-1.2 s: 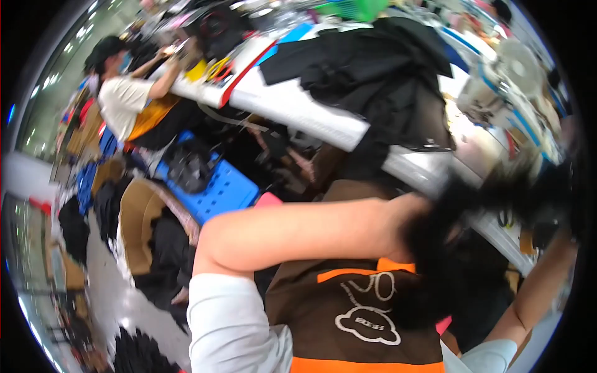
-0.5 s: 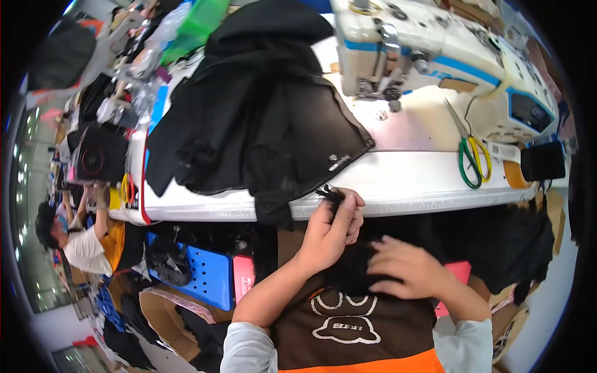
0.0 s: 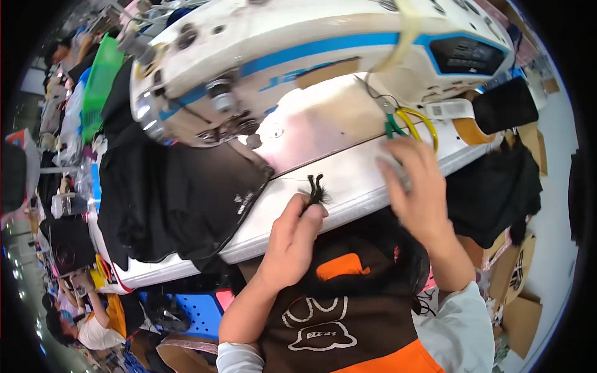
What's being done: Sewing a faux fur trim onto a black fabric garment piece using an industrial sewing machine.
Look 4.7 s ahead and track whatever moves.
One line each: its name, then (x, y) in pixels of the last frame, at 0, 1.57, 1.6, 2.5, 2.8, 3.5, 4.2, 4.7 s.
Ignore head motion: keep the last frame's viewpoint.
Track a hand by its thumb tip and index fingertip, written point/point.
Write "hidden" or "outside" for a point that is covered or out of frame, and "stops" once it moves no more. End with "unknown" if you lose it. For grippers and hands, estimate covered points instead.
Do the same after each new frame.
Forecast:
black faux fur trim strip: (378, 252) (401, 244) (402, 244) (393, 244) (383, 246) (367, 244) (357, 266) (357, 269)
green and yellow handled scissors: (396, 114) (429, 230) (428, 230) (415, 134) (402, 119) stops
left hand: (315, 208)/(321, 216) (383, 206)/(381, 203) (385, 206)/(383, 204) (359, 209)/(372, 207) (330, 215)/(340, 204) (316, 197)/(321, 170) (324, 206)/(319, 181) (315, 198)/(313, 198)
right hand: (386, 169)/(387, 150) (428, 268)/(424, 216) (428, 270)/(423, 218) (424, 158)/(427, 126) (389, 141)/(386, 114) (398, 214)/(392, 204) (334, 194)/(334, 188) (341, 204)/(326, 194)

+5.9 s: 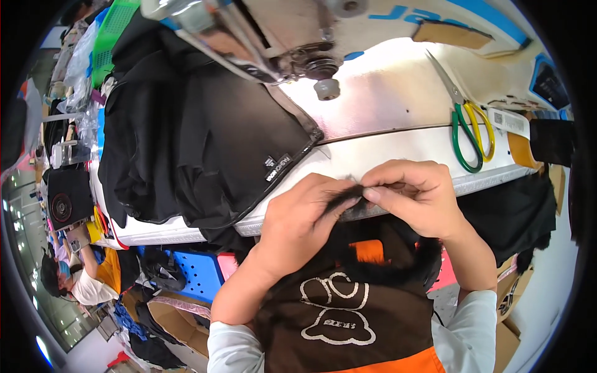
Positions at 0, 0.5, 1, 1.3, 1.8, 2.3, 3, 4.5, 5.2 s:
black faux fur trim strip: (387, 273) (377, 273) (298, 254) (289, 249) (291, 242) (293, 230) (291, 234) (286, 247) (283, 240)
black fabric garment: (196, 140) (196, 140) (187, 130) (185, 120) (173, 129) (161, 150) (164, 142) (179, 113) (177, 112)
left hand: (345, 199)/(346, 185) (330, 204)/(332, 191) (287, 166)/(296, 147) (294, 163)/(299, 140) (282, 162)/(299, 139) (280, 147)/(287, 128) (276, 157)/(288, 131) (287, 158)/(297, 135) (288, 165)/(294, 141)
right hand: (374, 194)/(366, 183) (365, 162)/(354, 147) (329, 142)/(317, 126) (334, 142)/(319, 129) (326, 143)/(314, 129) (325, 146)/(317, 124) (327, 137)/(306, 127) (332, 154)/(314, 134) (338, 149)/(318, 139)

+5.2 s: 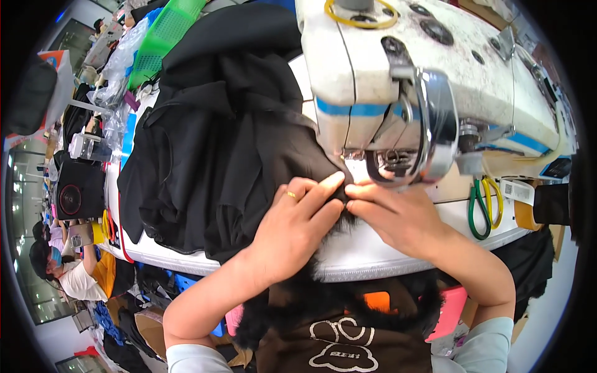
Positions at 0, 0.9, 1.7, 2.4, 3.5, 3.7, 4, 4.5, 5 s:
black faux fur trim strip: (312, 291) (314, 277) (314, 275) (316, 276) (315, 273) (323, 274) (322, 277) (324, 277) (305, 284)
black fabric garment: (224, 149) (217, 130) (214, 124) (214, 125) (217, 131) (216, 135) (216, 136) (215, 133) (217, 139)
left hand: (326, 224)/(337, 203) (321, 188)/(326, 177) (316, 180)/(322, 171) (320, 178)/(324, 170) (319, 171)/(324, 159) (324, 169)/(332, 150) (323, 167)/(334, 146) (323, 170)/(332, 155) (316, 212)/(305, 185)
right hand: (370, 213)/(356, 204) (372, 206)/(358, 181) (375, 189)/(365, 178) (377, 179)/(366, 171) (379, 175)/(377, 160) (386, 177)/(389, 163) (387, 170)/(390, 161) (383, 165)/(384, 153) (377, 193)/(369, 181)

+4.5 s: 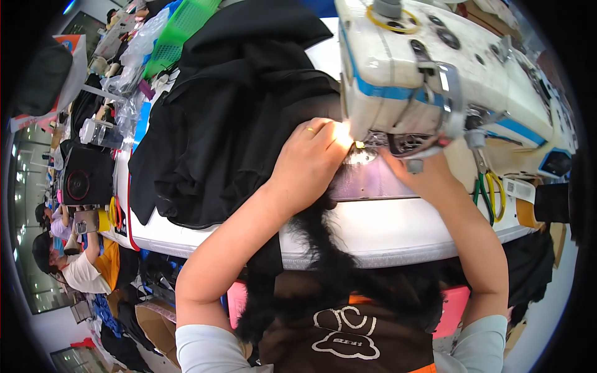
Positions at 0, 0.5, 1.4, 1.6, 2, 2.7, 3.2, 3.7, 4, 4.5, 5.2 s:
black faux fur trim strip: (334, 266) (317, 270) (320, 258) (318, 257) (321, 255) (322, 247) (328, 246) (331, 245) (330, 245) (335, 249) (333, 249)
black fabric garment: (233, 121) (238, 125) (239, 95) (238, 94) (238, 90) (240, 91) (242, 93) (244, 93) (243, 93) (241, 91) (244, 96)
left hand: (338, 159)/(346, 145) (329, 200)/(320, 173) (308, 179)/(313, 167) (312, 186)/(320, 172) (307, 183)/(316, 167) (305, 174)/(336, 156) (308, 164)/(336, 149) (310, 161)/(335, 144) (311, 160)/(334, 143) (308, 160)/(333, 142) (317, 172)/(335, 148)
right hand: (392, 160)/(394, 148) (388, 183)/(381, 171) (394, 175)/(391, 172) (387, 183)/(381, 166) (395, 181)/(390, 172) (394, 183)/(400, 180) (394, 177)/(386, 168) (391, 169)/(383, 160) (389, 164)/(382, 156) (388, 166)/(397, 173) (404, 169)/(404, 160)

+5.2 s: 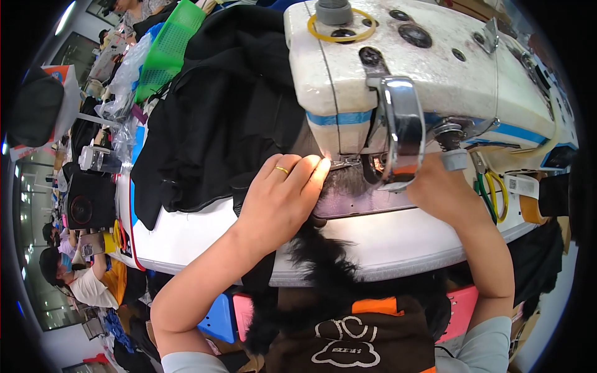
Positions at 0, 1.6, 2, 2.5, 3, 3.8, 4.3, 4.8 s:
left hand: (306, 190)/(322, 164) (297, 184)/(323, 163) (297, 184)/(320, 162) (299, 185)/(319, 163) (320, 193)/(338, 171) (307, 200)/(326, 178) (312, 186)/(325, 169) (314, 185)/(323, 173)
right hand: (397, 179)/(396, 169) (409, 178)/(413, 179) (410, 173)/(401, 163) (413, 178)/(414, 176) (415, 175)/(419, 173) (395, 186)/(389, 177) (400, 180)/(390, 169) (415, 178)/(413, 177)

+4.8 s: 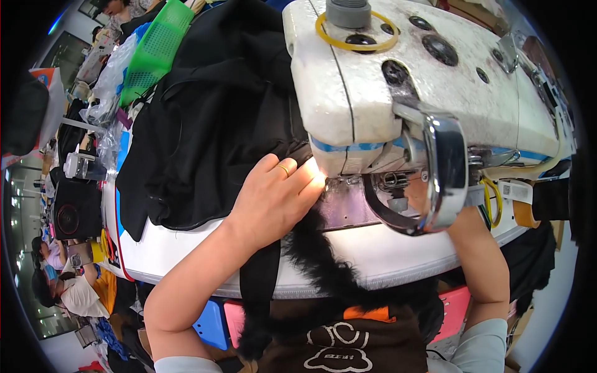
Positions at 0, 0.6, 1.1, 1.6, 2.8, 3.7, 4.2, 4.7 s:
black fabric garment: (215, 123) (215, 126) (204, 127) (207, 128) (202, 131) (213, 126) stops
left hand: (305, 194)/(315, 182) (307, 191)/(316, 179) (306, 205)/(317, 186) (309, 206)/(312, 198) (292, 193)/(297, 184) (292, 189)/(295, 183) stops
right hand: (408, 185)/(406, 184) (405, 189)/(399, 178) (385, 194)/(380, 186) (396, 186)/(389, 172) (387, 190)/(383, 181) (380, 186)/(379, 165) (380, 183)/(372, 154) (382, 183)/(377, 165)

